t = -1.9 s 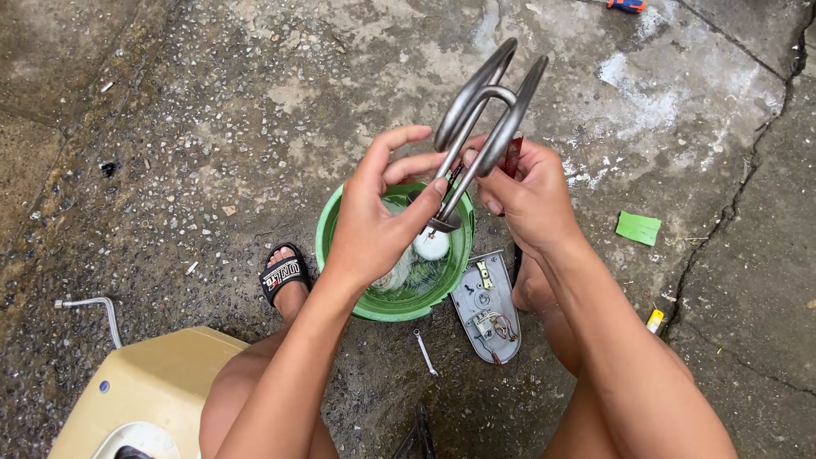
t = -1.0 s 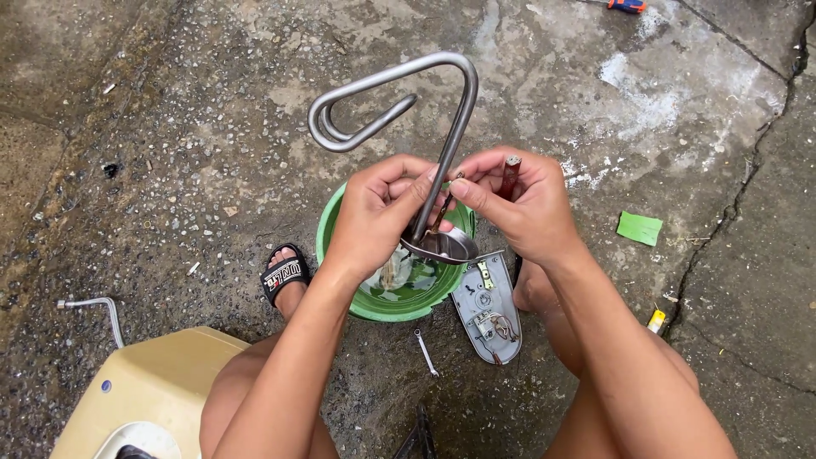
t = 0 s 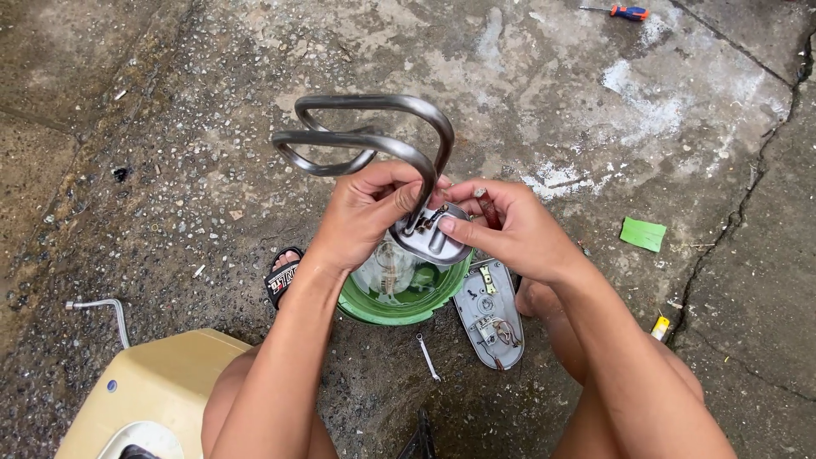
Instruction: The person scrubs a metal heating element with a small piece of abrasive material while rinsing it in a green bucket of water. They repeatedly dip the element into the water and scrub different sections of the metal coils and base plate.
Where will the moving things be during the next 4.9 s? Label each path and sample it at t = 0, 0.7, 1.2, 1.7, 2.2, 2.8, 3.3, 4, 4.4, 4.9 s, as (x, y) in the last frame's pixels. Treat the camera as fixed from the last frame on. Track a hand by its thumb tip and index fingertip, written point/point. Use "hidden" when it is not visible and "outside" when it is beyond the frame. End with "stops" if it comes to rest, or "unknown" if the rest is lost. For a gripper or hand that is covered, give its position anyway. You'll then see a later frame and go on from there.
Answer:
metal heating element: (414, 166) (411, 181) (408, 195) (408, 196) (413, 191) (415, 182) (414, 181) (379, 132) (376, 156) (386, 160)
small reddish-brown abrasive stick: (486, 205) (475, 193) (467, 185) (469, 186) hidden hidden hidden (451, 228) (476, 182) (432, 186)
left hand: (427, 187)/(435, 184) (443, 200)/(450, 191) (446, 204)/(451, 192) (447, 205)/(451, 191) (452, 204)/(453, 191) (451, 198)/(452, 186) (451, 199)/(453, 183) (411, 143)/(382, 98) (359, 135)/(388, 124) (372, 137)/(402, 124)
right hand: (450, 226)/(443, 206) (442, 234)/(434, 186) (434, 226)/(432, 188) (429, 221)/(428, 177) (432, 231)/(429, 189) (422, 227)/(426, 189) (431, 226)/(435, 192) (442, 195)/(423, 201) (471, 167)/(461, 130) (420, 179)/(428, 158)

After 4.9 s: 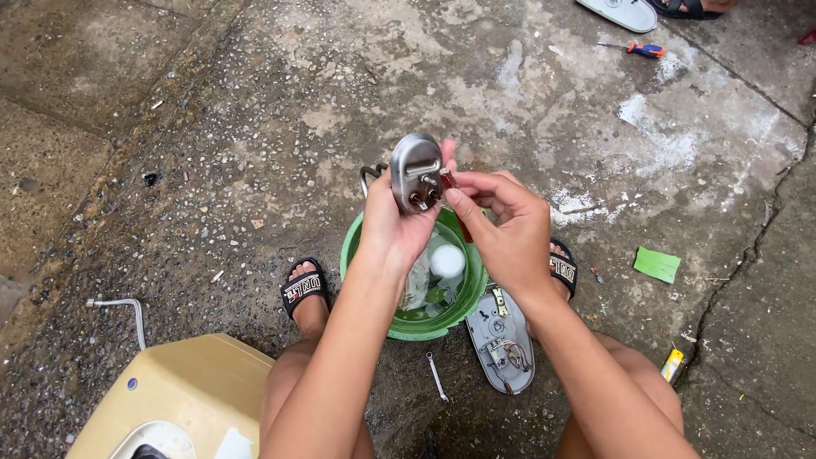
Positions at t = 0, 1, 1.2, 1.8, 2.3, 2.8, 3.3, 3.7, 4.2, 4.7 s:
metal heating element: (411, 176) (377, 178) (377, 179) (377, 187) (375, 174) (375, 176) (384, 186) (373, 166) (343, 152) (415, 218)
small reddish-brown abrasive stick: (455, 201) (483, 194) (442, 190) (451, 181) (468, 168) (450, 186) (486, 163) (483, 189) (480, 217) (477, 240)
left hand: (400, 154)/(427, 144) (402, 155)/(388, 169) (406, 160)/(394, 173) (404, 171)/(392, 180) (412, 161)/(396, 170) (406, 166)/(393, 171) (415, 174)/(405, 176) (408, 183)/(399, 170) (379, 161)/(371, 151) (424, 247)/(423, 231)
right hand: (445, 194)/(453, 175) (480, 180)/(485, 161) (446, 198)/(447, 185) (461, 187)/(453, 179) (477, 173)/(472, 165) (462, 191)/(456, 183) (495, 168)/(492, 158) (414, 306)/(408, 305) (415, 301)/(413, 299) (461, 252)/(456, 240)

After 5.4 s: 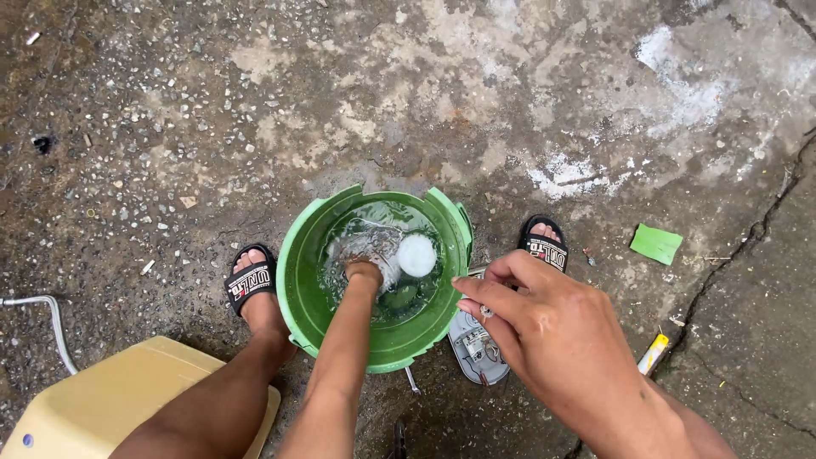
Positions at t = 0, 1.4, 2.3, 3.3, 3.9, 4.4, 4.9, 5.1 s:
metal heating element: hidden (390, 245) hidden (261, 386) (369, 277) (341, 252) (301, 286) (279, 297)
small reddish-brown abrasive stick: (486, 310) (496, 316) (489, 302) (526, 347) (507, 371) (508, 391) (519, 368) (536, 398)
left hand: (370, 269)/(363, 261) (386, 285)/(379, 252) (384, 275)/(389, 271) (321, 430)/(237, 350) (364, 270)/(404, 212) (359, 286)/(376, 222) (416, 325)/(341, 256) (395, 322)/(317, 271)
right hand: (484, 311)/(464, 295) (482, 334)/(483, 311) (471, 316)/(483, 295) (524, 326)/(499, 277) (452, 371)/(443, 322) (502, 389)/(469, 308) (510, 398)/(526, 330) (538, 429)/(556, 377)

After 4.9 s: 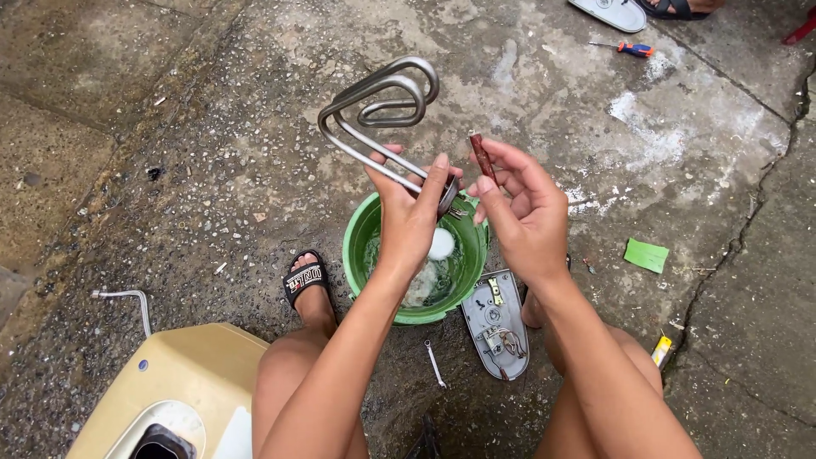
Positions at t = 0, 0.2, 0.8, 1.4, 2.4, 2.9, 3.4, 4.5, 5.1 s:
metal heating element: (383, 150) (374, 152) (380, 149) (398, 155) (414, 165) (414, 167) (421, 167) (454, 229) (440, 243)
small reddish-brown abrasive stick: (483, 162) (488, 158) (450, 178) (461, 202) (455, 201) (454, 208) (484, 184) (542, 191) (509, 186)
left hand: (438, 160)/(399, 146) (428, 155)/(388, 149) (441, 167)/(395, 152) (452, 184)/(419, 159) (424, 164)/(437, 175) (426, 167)/(438, 178) (431, 167)/(439, 175) (447, 231)/(448, 228) (464, 250)/(464, 244)
right hand: (481, 180)/(484, 142) (493, 183)/(493, 140) (449, 216)/(438, 170) (479, 217)/(451, 186) (471, 205)/(466, 200) (472, 206)/(466, 206) (499, 188)/(496, 183) (546, 188)/(536, 170) (518, 199)/(510, 182)

